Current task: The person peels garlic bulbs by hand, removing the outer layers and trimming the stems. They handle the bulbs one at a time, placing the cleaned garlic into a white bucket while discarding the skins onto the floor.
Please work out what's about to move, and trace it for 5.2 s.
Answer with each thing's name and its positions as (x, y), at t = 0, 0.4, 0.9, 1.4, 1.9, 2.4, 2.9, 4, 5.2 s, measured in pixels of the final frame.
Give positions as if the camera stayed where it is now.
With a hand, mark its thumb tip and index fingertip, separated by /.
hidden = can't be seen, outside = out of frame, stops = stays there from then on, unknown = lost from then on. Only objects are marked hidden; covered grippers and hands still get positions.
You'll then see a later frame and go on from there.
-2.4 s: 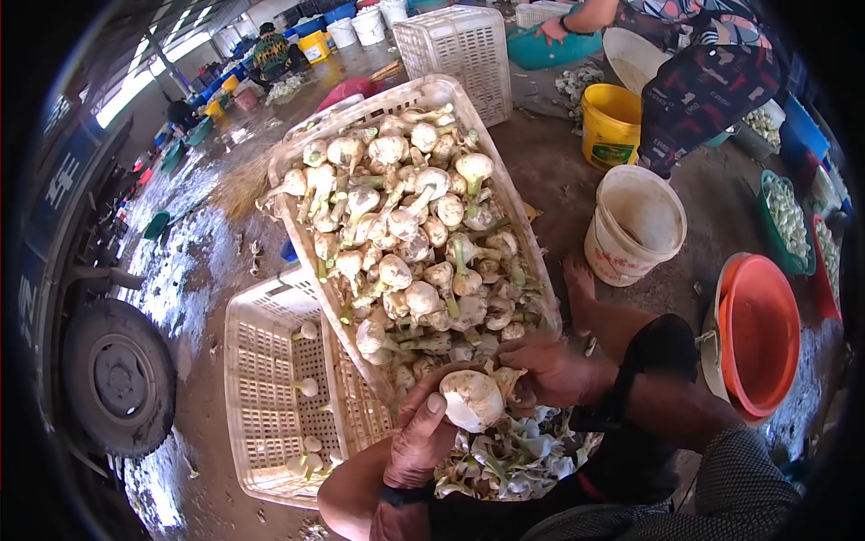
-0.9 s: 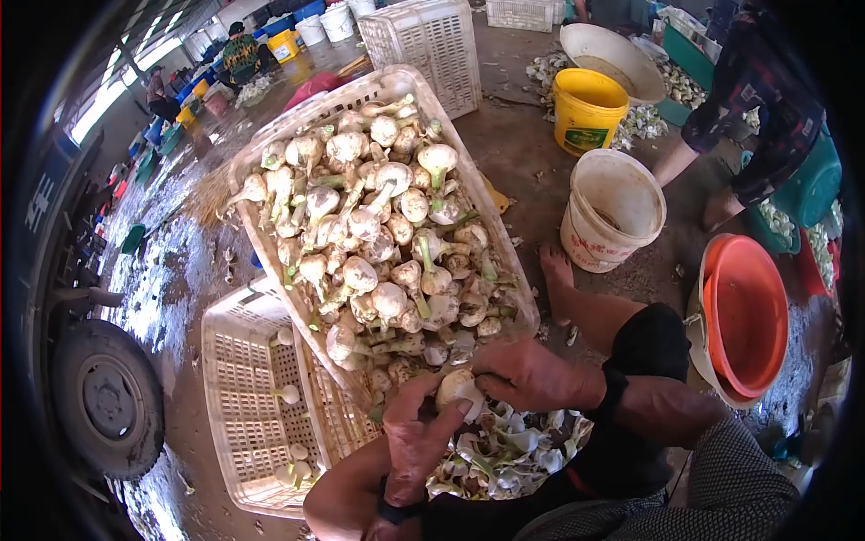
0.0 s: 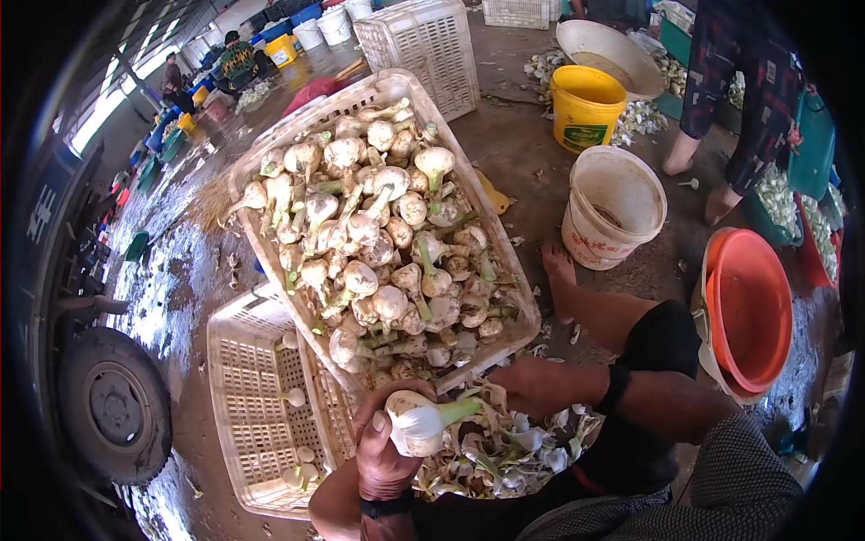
garlic bulb with green stem: (416, 423) (432, 414) (434, 414) (453, 409) (453, 437) (443, 412) (460, 397) (462, 410) hidden
left hand: (380, 423)/(415, 382) (403, 405)/(431, 378) (394, 403)/(439, 376) (451, 421)/(461, 382) (450, 465)/(461, 385) (468, 442)/(441, 379) (466, 428)/(441, 370) (440, 398)/(463, 377) (267, 419)/(318, 383)
right hand: (508, 403)/(503, 395) (493, 414)/(488, 401) (500, 414)/(486, 414) (494, 396)/(492, 389) (515, 392)/(514, 377) (495, 413)/(490, 429) (500, 392)/(491, 404) (504, 449)/(502, 437) (418, 383)/(416, 372)

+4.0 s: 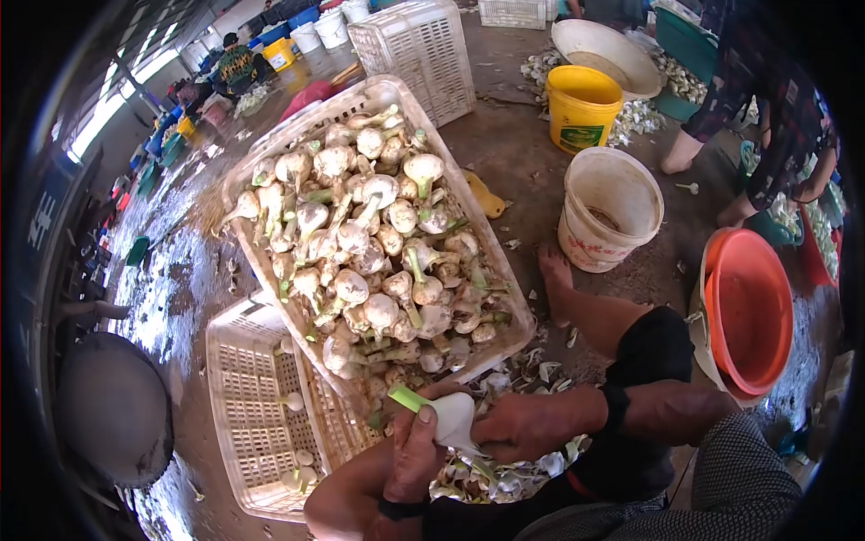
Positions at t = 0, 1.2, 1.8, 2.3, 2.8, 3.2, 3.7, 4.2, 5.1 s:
garlic bulb with green stem: hidden (390, 382) (419, 409) (430, 387) (441, 390) (434, 395) (392, 404) (420, 404) (434, 405)
left hand: (426, 407)/(452, 385) (259, 425)/(307, 392) (387, 425)/(400, 379) (431, 406)/(410, 379) (448, 409)/(422, 388) (426, 413)/(407, 385) (355, 414)/(382, 375) (384, 409)/(405, 379) (441, 420)/(428, 383)
right hand: (492, 457)/(490, 445) (410, 390)/(409, 379) (452, 369)/(440, 375) (460, 394)/(462, 389) (473, 390)/(473, 387) (472, 390)/(472, 388) (495, 432)/(496, 423) (480, 415)/(469, 403) (473, 384)/(472, 377)

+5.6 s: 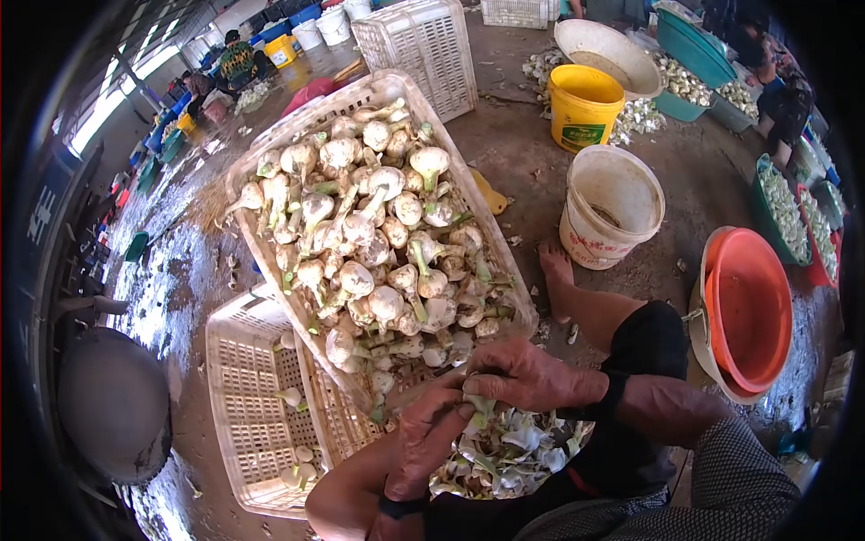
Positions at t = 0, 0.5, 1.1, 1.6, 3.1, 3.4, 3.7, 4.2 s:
garlic bulb with green stem: (470, 398) (459, 391) (464, 367) (462, 383) (483, 418) (470, 409) (467, 407) (475, 412)
left hand: (468, 410)/(468, 395) (471, 407)/(464, 397) (392, 388)/(391, 378) (460, 401)/(462, 373) (485, 444)/(465, 370) (476, 431)/(450, 369) (484, 424)/(456, 371) (485, 428)/(463, 380)
right hand: (471, 389)/(476, 383) (475, 396)/(473, 386) (504, 338)/(492, 333) (483, 393)/(474, 381) (477, 376)/(484, 371) (503, 407)/(514, 396) (482, 403)/(488, 390) (484, 409)/(487, 395)

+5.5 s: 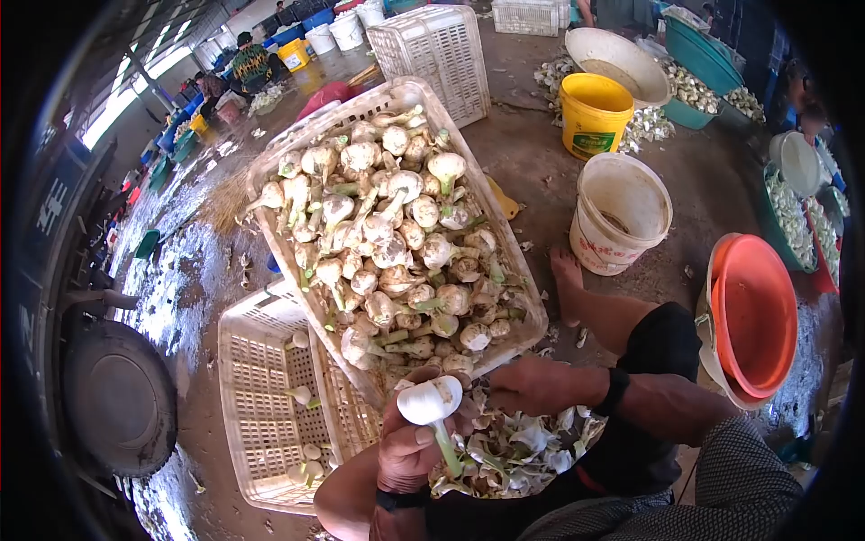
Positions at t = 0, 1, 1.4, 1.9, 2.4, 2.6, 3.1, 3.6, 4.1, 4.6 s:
garlic bulb with green stem: (430, 400) (479, 393) (491, 418) (498, 414) (283, 409) (237, 426) hidden hidden hidden hidden
garlic bulb with green stem: (458, 367) (458, 367) (458, 367) (458, 367) (458, 367) (458, 367) (431, 380) (450, 374) (454, 377) (459, 379)
left hand: (427, 435)/(437, 368) (476, 405)/(487, 384) (491, 441)/(500, 396) (515, 433)/(494, 369) (258, 437)/(290, 366) (231, 443)/(252, 382) (391, 395)/(396, 369) (464, 399)/(440, 362) (464, 392)/(444, 372) (470, 390)/(445, 380)
right hand: (499, 400)/(504, 394) (506, 384)/(502, 370) (518, 357)/(514, 347) (501, 403)/(497, 394) (519, 428)/(520, 421) (501, 411)/(504, 404) (461, 375)/(453, 356) (468, 351)/(470, 382) (478, 374)/(482, 367) (482, 378)/(494, 373)

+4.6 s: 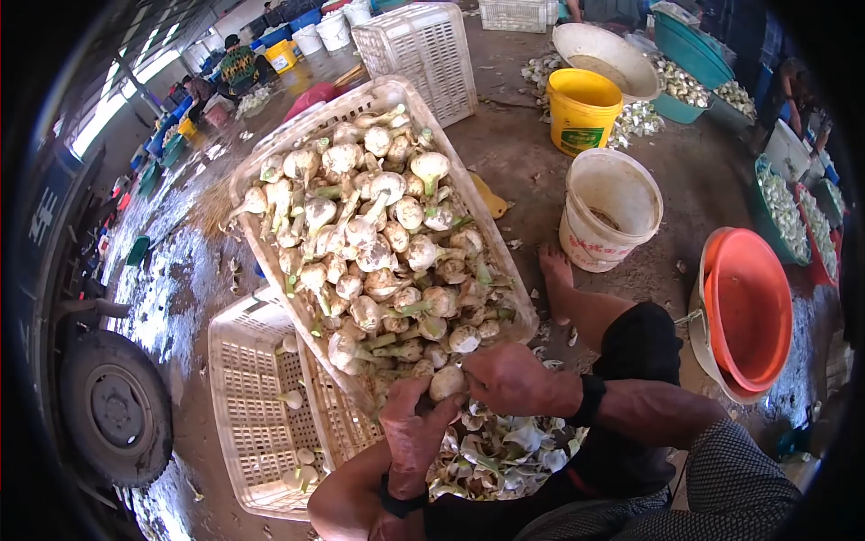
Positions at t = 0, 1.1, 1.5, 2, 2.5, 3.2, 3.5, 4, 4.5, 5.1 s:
garlic bulb with green stem: (447, 383) (423, 407) (431, 406) (443, 398) (447, 393) (456, 399) (458, 398) (459, 394) (439, 401) (443, 401)
left hand: (458, 395)/(433, 385) (398, 417)/(422, 377) (404, 408)/(427, 369) (443, 406)/(444, 373) (450, 411)/(438, 373) (466, 411)/(459, 395) (468, 406)/(463, 398) (463, 409)/(450, 397) (415, 402)/(405, 387) (423, 397)/(413, 383)
right hand: (471, 382)/(482, 377) (492, 396)/(485, 395) (500, 402)/(499, 404) (488, 399)/(493, 392) (483, 377)/(488, 370) (477, 400)/(471, 394) (477, 399)/(468, 388) (478, 368)/(477, 359) (475, 407)/(486, 405) (476, 430)/(478, 429)

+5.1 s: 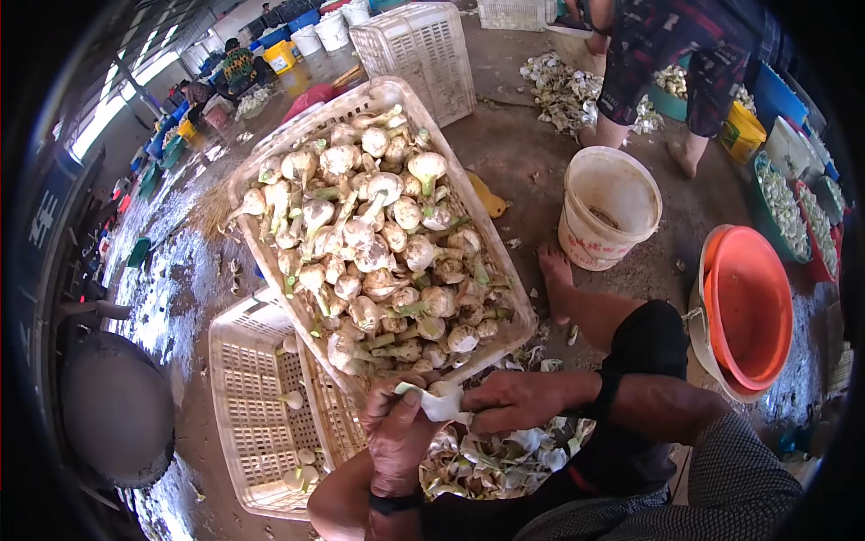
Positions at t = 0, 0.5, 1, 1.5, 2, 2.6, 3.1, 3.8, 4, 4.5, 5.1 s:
garlic bulb with green stem: (441, 400) (462, 383) (436, 400) hidden hidden hidden hidden hidden hidden hidden hidden
garlic bulb with green stem: hidden (462, 340) (462, 340) (454, 344) (435, 382) (451, 392) (457, 395) (403, 423) (413, 418) (419, 410) (452, 401)
left hand: (420, 396)/(410, 383) (394, 421)/(389, 397) (450, 412)/(435, 383) (255, 427)/(285, 385) (454, 406)/(423, 367) (465, 410)/(446, 375) (471, 417)/(451, 378) (374, 429)/(415, 389) (385, 419)/(421, 384) (391, 413)/(434, 375) (454, 424)/(450, 379)
right hand: (473, 430)/(475, 428) (497, 412)/(501, 406) (479, 428)/(483, 421) (468, 342)/(465, 334) (447, 371)/(447, 360) (473, 386)/(475, 379) (476, 390)/(483, 380) (470, 406)/(467, 406) (475, 414)/(464, 412) (487, 406)/(476, 418) (481, 368)/(486, 360)

